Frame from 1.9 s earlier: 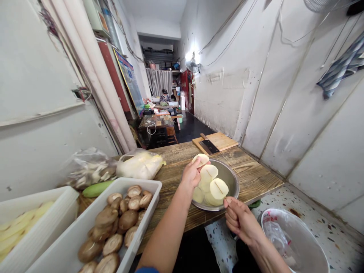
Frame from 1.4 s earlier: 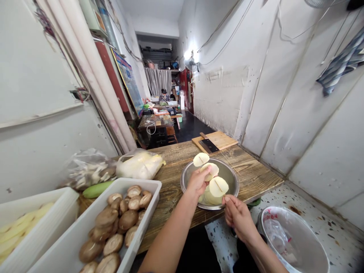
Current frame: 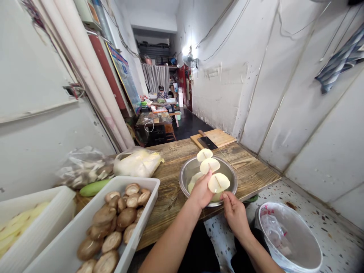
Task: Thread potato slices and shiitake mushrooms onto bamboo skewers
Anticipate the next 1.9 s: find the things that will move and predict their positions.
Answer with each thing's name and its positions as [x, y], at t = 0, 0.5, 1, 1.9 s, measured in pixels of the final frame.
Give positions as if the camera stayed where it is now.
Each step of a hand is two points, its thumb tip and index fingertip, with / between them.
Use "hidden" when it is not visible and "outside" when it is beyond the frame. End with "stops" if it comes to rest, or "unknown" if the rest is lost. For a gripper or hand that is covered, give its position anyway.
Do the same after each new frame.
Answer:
bamboo skewer with three potato slices: [212, 169] [208, 173] [211, 167] [204, 171]
left hand: [211, 167]/[216, 168] [214, 173]/[210, 170] [225, 181]/[226, 181] [199, 161]/[206, 161]

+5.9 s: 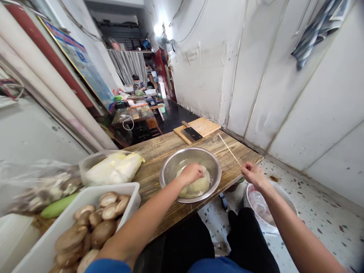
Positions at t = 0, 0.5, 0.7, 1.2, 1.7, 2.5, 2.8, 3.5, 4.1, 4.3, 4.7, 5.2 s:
bamboo skewer: [231, 152] [229, 173] [214, 182] [208, 182] [207, 182] [206, 185] [206, 185] [206, 185] [206, 183] [206, 181] [206, 178] [206, 178]
large potato slice: hidden [200, 162] [199, 157] [192, 157] [193, 157] [192, 159] [192, 159] [195, 159] [197, 161] [198, 163] stops
left hand: [203, 178]/[203, 177] [197, 160]/[193, 161] [196, 161]/[191, 157] [192, 157]/[190, 154] [191, 156]/[190, 153] [190, 157]/[189, 154] [191, 158]/[190, 154] [194, 159]/[193, 155] [193, 157]/[193, 156] [194, 158]/[194, 157] stops
right hand: [239, 167]/[241, 172] [239, 198]/[233, 194] [229, 204]/[222, 194] [225, 206]/[217, 196] [222, 203]/[215, 194] [220, 205]/[212, 196] [220, 205]/[212, 196] [216, 202]/[209, 197] [215, 203]/[212, 204] [214, 197]/[211, 197] [214, 197]/[210, 188] [214, 196]/[210, 188]

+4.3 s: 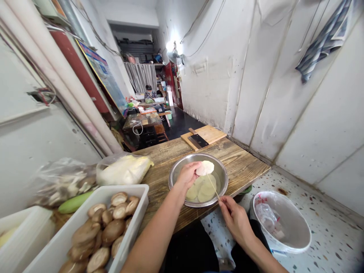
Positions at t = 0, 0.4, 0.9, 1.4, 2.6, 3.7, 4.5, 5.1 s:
bamboo skewer: [213, 187] [213, 183] [213, 183] [207, 177] [227, 173] [214, 182] stops
large potato slice: [205, 168] [206, 168] [207, 169] [203, 167] [232, 181] [219, 189] [217, 188] [218, 185]
left hand: [202, 163]/[202, 162] [202, 165]/[202, 163] [203, 166]/[203, 164] [202, 164]/[201, 163] [216, 172]/[213, 176] [200, 157]/[200, 156] [200, 158]/[202, 159] [202, 155]/[201, 158]
right hand: [221, 202]/[218, 203] [221, 202]/[217, 193] [221, 201]/[217, 193] [219, 195]/[216, 197] [240, 196]/[234, 198] [227, 202]/[221, 201] [224, 199]/[219, 204] [225, 199]/[220, 197]

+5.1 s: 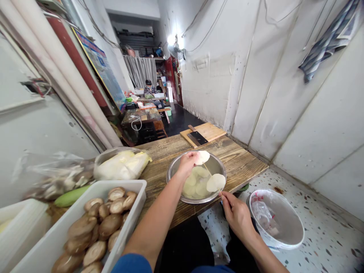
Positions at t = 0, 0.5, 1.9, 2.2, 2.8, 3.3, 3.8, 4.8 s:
bamboo skewer: [212, 177] [212, 179] [213, 177] [213, 177] [218, 168] [212, 175] [215, 166] [226, 165]
large potato slice: [216, 183] [216, 186] [219, 186] [218, 185] [223, 175] [215, 181] [220, 175] [230, 173]
medium potato slice: [202, 158] [201, 159] [205, 160] [206, 160] [215, 158] [208, 163] [214, 162] [225, 160]
left hand: [201, 153]/[200, 155] [199, 154]/[199, 153] [201, 156]/[201, 155] [203, 157]/[202, 157] [202, 152]/[204, 154] [209, 155]/[211, 155] [205, 151]/[211, 155] [208, 174]/[205, 171]
right hand: [223, 197]/[218, 195] [224, 201]/[219, 198] [225, 200]/[221, 197] [224, 200]/[219, 197] [227, 190]/[223, 189] [221, 196]/[216, 195] [224, 189]/[220, 188] [235, 187]/[231, 190]

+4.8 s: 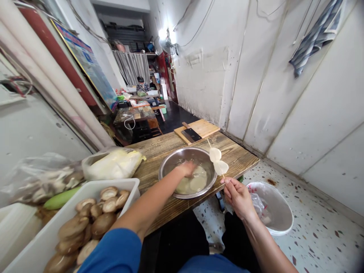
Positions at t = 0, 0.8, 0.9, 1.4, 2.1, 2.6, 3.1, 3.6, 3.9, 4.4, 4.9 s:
bamboo skewer: [217, 160] [216, 164] [215, 163] [208, 171] [207, 175] [205, 174] [205, 174] [205, 174] [204, 174] [202, 172] [201, 171]
large potato slice: [221, 168] [221, 171] [220, 171] [214, 178] [213, 182] [211, 181] [210, 181] [210, 181] [210, 182] [206, 178] [206, 179]
medium potato slice: [215, 155] [214, 158] [214, 159] [206, 168] [205, 172] [204, 171] [203, 171] [203, 171] [202, 171] [199, 167] [200, 167]
small potato slice: hidden [193, 164] [192, 162] [189, 158] [190, 155] [192, 154] [192, 154] [191, 154] [192, 155] [192, 154] [192, 152]
left hand: [201, 170]/[198, 167] [194, 166]/[192, 166] [194, 164]/[193, 163] [193, 159]/[194, 152] [192, 158]/[188, 158] [193, 155]/[189, 156] [193, 156]/[190, 156] [193, 157]/[190, 156] [192, 157]/[190, 156] [193, 156]/[190, 156] [189, 150]/[190, 151]
right hand: [225, 180]/[222, 184] [225, 183]/[221, 186] [224, 183]/[221, 186] [222, 191]/[217, 192] [222, 193]/[217, 194] [219, 192]/[215, 196] [218, 193]/[214, 195] [218, 192]/[213, 195] [217, 192]/[213, 196] [212, 189]/[209, 192] [212, 194]/[208, 189]

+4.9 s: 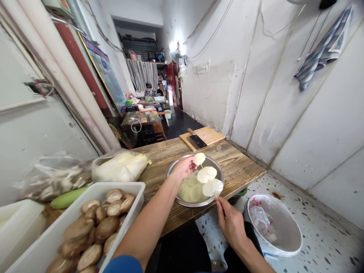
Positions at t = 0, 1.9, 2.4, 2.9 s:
bamboo skewer: [208, 179] [195, 173] outside hidden
large potato slice: [213, 188] [187, 165] hidden hidden
medium potato slice: [207, 174] [179, 157] hidden hidden
small potato slice: [199, 159] [171, 150] hidden hidden
left hand: [196, 157]/[197, 158] [178, 149]/[180, 148] outside outside

